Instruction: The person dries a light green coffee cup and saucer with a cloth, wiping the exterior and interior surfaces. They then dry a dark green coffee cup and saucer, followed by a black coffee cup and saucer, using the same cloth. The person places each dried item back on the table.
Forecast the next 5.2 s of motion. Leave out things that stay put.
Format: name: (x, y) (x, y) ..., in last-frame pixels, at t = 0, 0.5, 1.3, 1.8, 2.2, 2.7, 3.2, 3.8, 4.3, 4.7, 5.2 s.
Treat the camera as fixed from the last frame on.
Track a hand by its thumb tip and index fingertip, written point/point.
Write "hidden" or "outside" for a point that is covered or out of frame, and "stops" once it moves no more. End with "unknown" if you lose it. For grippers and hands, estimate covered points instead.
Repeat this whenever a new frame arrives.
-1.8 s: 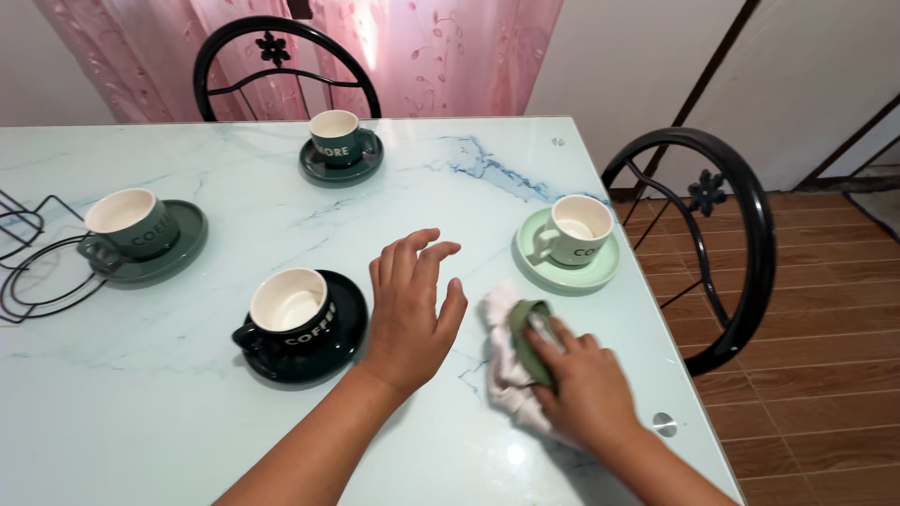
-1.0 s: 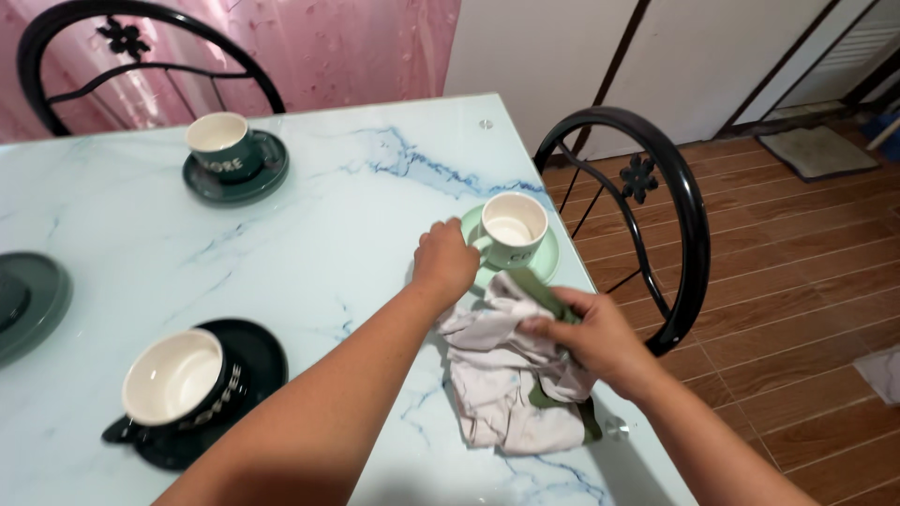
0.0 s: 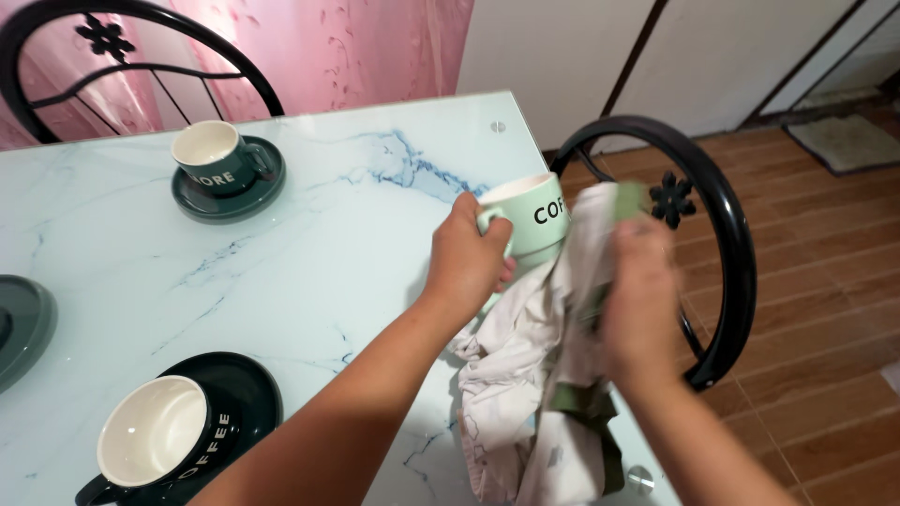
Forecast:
light green coffee cup: (525, 218) (542, 294) (538, 320) (516, 327) (464, 352) (421, 388) (425, 344) (375, 398) (452, 345) (451, 378) (450, 371)
white and green cloth: (548, 358) (536, 385) (537, 393) (526, 405) (521, 417) (505, 425) (488, 431) (502, 445) (509, 418) (514, 424) (499, 449)
left hand: (503, 219)/(494, 226) (512, 265)/(495, 263) (481, 273)/(482, 284) (449, 287)/(465, 313) (429, 262)/(432, 286) (452, 262)/(440, 259) (435, 225)/(431, 245) (438, 282)/(437, 301) (473, 258)/(456, 268) (465, 259)/(457, 267) (459, 256)/(455, 268)
right hand: (632, 235)/(618, 226) (585, 202)/(538, 212) (564, 208)/(518, 230) (559, 251)/(531, 269) (525, 283)/(511, 264) (454, 341)/(447, 356) (449, 362)/(447, 367) (469, 419)/(448, 404) (488, 299)/(469, 313) (498, 287)/(495, 302) (454, 383)/(438, 354)

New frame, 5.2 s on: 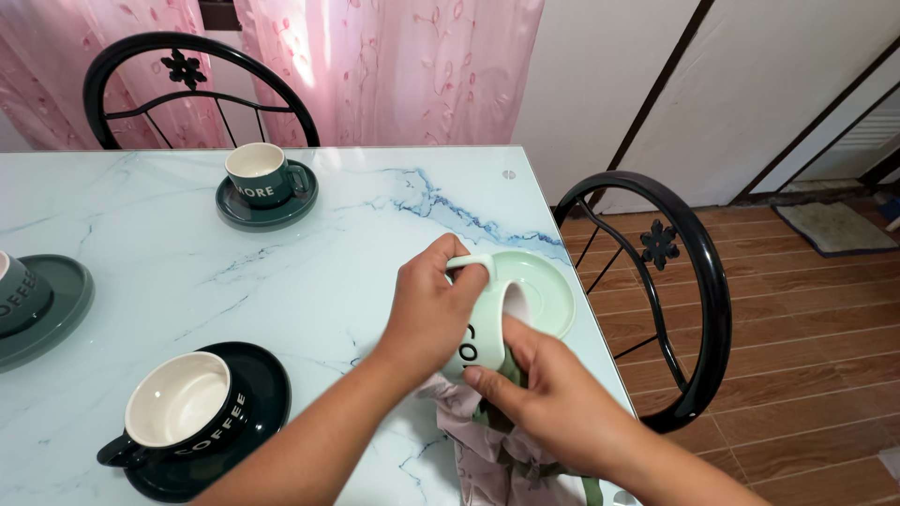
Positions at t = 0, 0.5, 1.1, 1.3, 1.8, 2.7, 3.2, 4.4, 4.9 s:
light green coffee cup: (485, 326) (482, 328) (499, 342) (509, 341) (529, 307) (499, 286) (497, 307) (461, 330) (488, 312)
white and green cloth: (499, 443) (516, 427) (539, 420) (552, 430) (554, 421) (505, 436) (525, 422) (508, 460) (513, 418)
left hand: (476, 272)/(471, 282) (449, 279)/(453, 300) (456, 309)/(481, 316) (480, 334)/(524, 329) (541, 336)/(487, 278) (457, 228)/(510, 276) (504, 298)/(473, 259) (427, 267)/(459, 328) (467, 276)/(488, 290)
right hand: (464, 378)/(450, 355) (522, 273)/(521, 293) (524, 241)/(522, 263) (544, 223)/(544, 260) (581, 241)/(551, 249) (471, 340)/(459, 324) (530, 279)/(501, 290) (455, 401)/(444, 364) (508, 315)/(491, 309)

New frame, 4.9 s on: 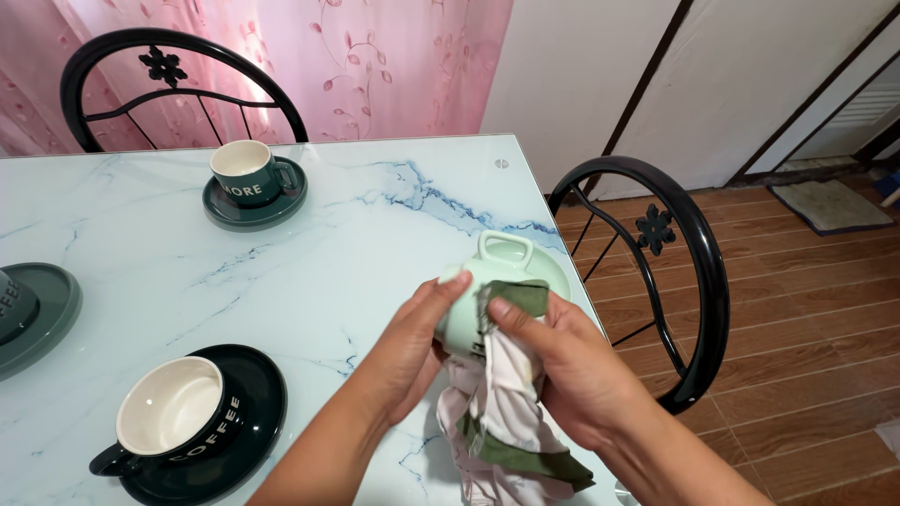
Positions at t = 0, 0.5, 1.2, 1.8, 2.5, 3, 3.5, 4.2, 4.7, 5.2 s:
light green coffee cup: (478, 305) (477, 315) (488, 296) (501, 346) (467, 334) (535, 319) (488, 300) (412, 264) (386, 246) (386, 253)
white and green cloth: (506, 410) (495, 453) (502, 442) (523, 426) (498, 419) (537, 421) (528, 421) (526, 411) (521, 416) (515, 419)
left hand: (455, 270)/(479, 283) (458, 253)/(491, 292) (467, 242)/(498, 282) (471, 293)/(478, 314) (463, 324)/(471, 302) (470, 327)/(489, 303) (445, 314)/(456, 289) (394, 301)/(394, 274) (375, 290)/(375, 258) (370, 295)/(375, 264)
right hand: (498, 307)/(481, 302) (497, 392)/(457, 348) (476, 381)/(461, 341) (535, 265)/(513, 305) (478, 327)/(461, 289) (554, 290)/(518, 288) (529, 319)/(496, 325) (555, 312)/(560, 304) (520, 351)/(516, 329) (526, 351)/(520, 337)

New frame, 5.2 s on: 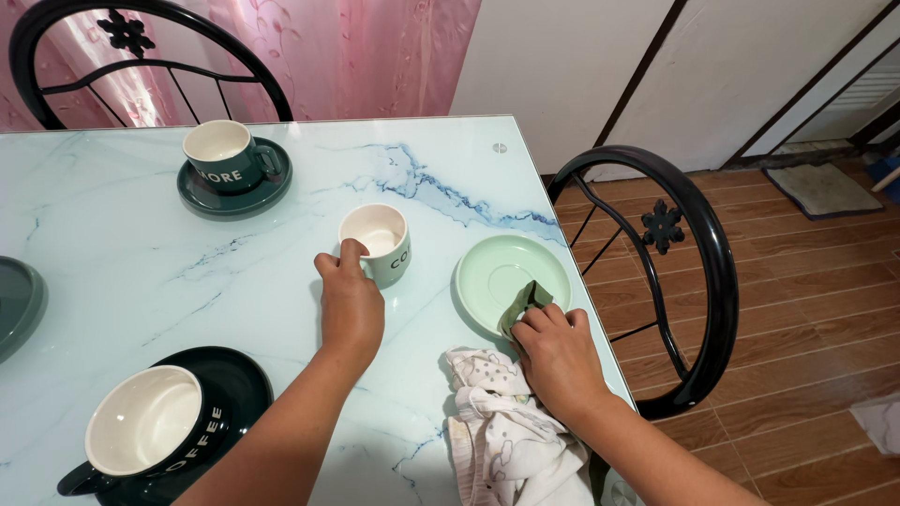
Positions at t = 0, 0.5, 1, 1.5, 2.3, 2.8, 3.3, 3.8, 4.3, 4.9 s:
light green saucer: (512, 284) (517, 289) (529, 307) (526, 325) (517, 347) (521, 323) (523, 319) (513, 293) (523, 312) (534, 298)
white and green cloth: (509, 422) (507, 426) (509, 429) (548, 418) (535, 425) (516, 437) (520, 399) (508, 444) (516, 421) (514, 437)
left hand: (359, 289)/(364, 256) (361, 293)/(365, 264) (468, 258)/(481, 283) (478, 247)/(492, 260) (465, 246)/(485, 249) (502, 239)/(493, 237) (499, 240)/(499, 242) (490, 221)/(490, 225) (501, 229)/(496, 216) (492, 238)/(488, 237)
right hand: (523, 351)/(516, 337) (519, 357)/(513, 345) (521, 355)/(529, 337) (589, 248)/(594, 258) (534, 307)/(544, 277) (496, 291)/(498, 273) (519, 254)/(542, 234) (484, 305)/(487, 289) (525, 316)/(534, 308) (488, 322)/(488, 300)

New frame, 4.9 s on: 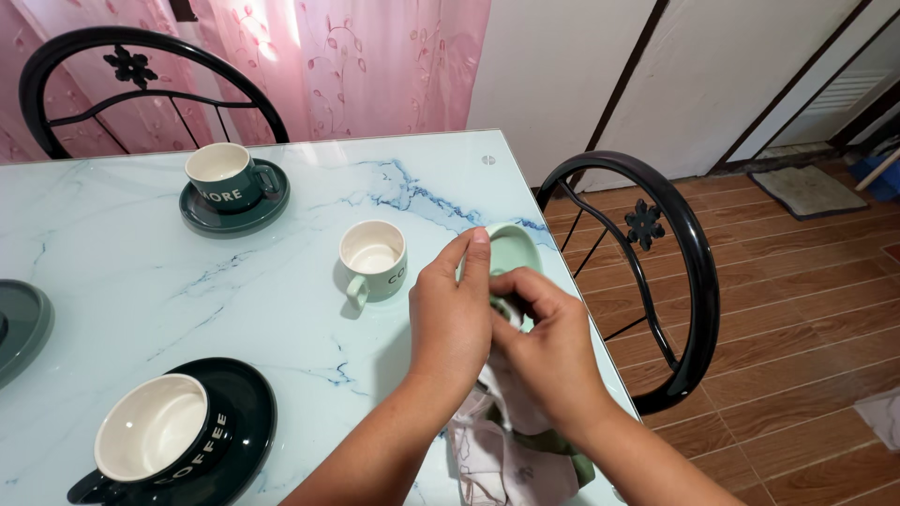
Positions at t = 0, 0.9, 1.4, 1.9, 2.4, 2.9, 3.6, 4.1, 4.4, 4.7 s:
light green saucer: (512, 270) (504, 294) (510, 308) (511, 304) (509, 292) (511, 284) (506, 283) (500, 305) (488, 285) (506, 317)
white and green cloth: (512, 424) (517, 421) (525, 425) (527, 423) (516, 432) (506, 443) (498, 434) (530, 414) (500, 442) (534, 404)
left hand: (481, 235)/(479, 237) (473, 229)/(472, 227) (478, 239)/(478, 239) (474, 240)/(477, 242) (464, 238)/(481, 239) (464, 244)/(492, 258) (447, 228)/(483, 249) (461, 231)/(473, 233) (439, 229)/(457, 232) (485, 246)/(493, 249)
right hand: (481, 316)/(480, 296) (520, 311)/(516, 300) (528, 305)/(522, 288) (517, 298)/(511, 280) (508, 319)/(498, 296) (490, 329)/(480, 301) (479, 341)/(475, 311) (540, 289)/(536, 267) (490, 348)/(482, 327) (522, 267)/(522, 255)

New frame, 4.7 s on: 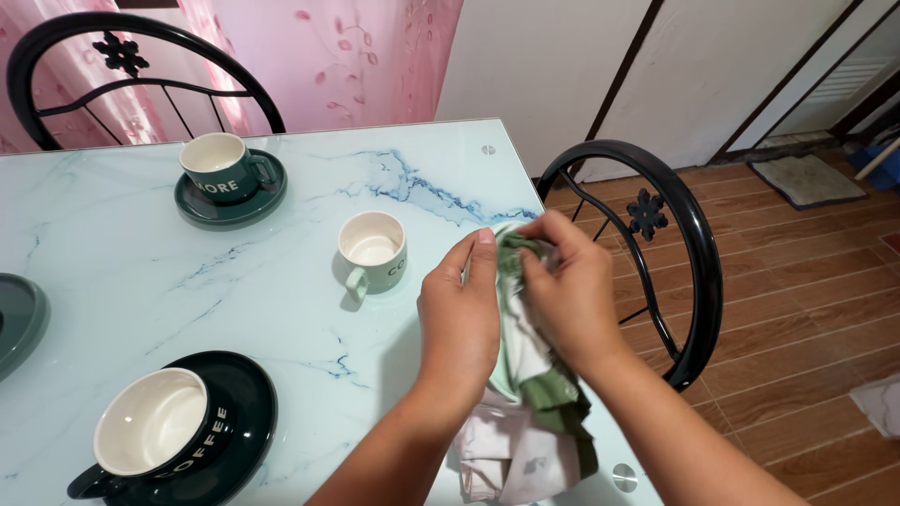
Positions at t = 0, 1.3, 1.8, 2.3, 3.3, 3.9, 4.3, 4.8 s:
light green saucer: (505, 306) (495, 302) (496, 314) (489, 263) (480, 265) (456, 287) (489, 315) (473, 274)
white and green cloth: (533, 394) (512, 407) (524, 390) (527, 406) (504, 429) (513, 430) (534, 382) (503, 440)
left hand: (484, 235)/(491, 238) (465, 208)/(499, 251) (486, 221)/(501, 240) (442, 189)/(471, 201) (420, 212)/(459, 224) (387, 230)/(424, 228) (441, 252)/(474, 240) (394, 238)/(438, 225)
right hand: (520, 256)/(521, 244) (497, 287)/(486, 250) (511, 260)/(512, 232) (532, 285)/(533, 271) (483, 343)/(478, 316) (501, 352)/(490, 331) (510, 256)/(514, 242) (461, 348)/(455, 324)

